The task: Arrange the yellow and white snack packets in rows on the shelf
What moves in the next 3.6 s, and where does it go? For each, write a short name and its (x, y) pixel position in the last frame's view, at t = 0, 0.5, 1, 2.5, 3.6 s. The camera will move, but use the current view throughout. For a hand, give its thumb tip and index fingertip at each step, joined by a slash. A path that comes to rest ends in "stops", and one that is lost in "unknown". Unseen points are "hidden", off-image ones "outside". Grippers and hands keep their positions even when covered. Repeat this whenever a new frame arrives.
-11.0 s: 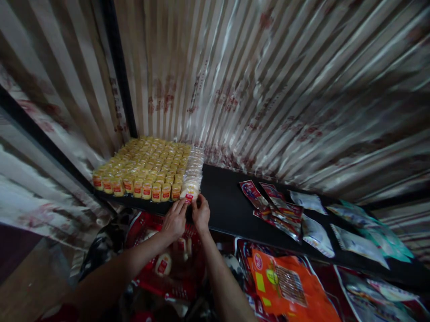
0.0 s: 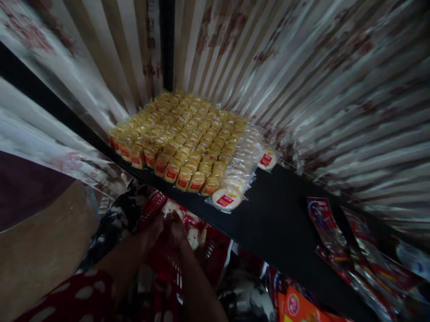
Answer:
round white snack packet with red label: hidden hidden (203, 263) (283, 167) (272, 163)

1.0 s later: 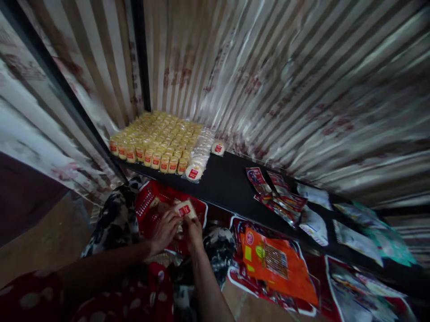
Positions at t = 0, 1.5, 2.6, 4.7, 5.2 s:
round white snack packet with red label: (185, 211) (224, 149) (221, 149) (218, 151) (218, 151)
left hand: (177, 223)/(183, 221) (225, 159)/(223, 156) unknown

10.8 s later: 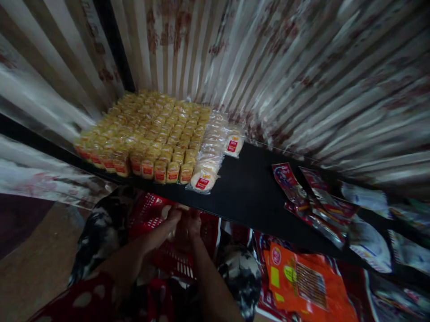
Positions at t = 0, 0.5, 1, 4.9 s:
round white snack packet with red label: hidden hidden (192, 220) (231, 149)

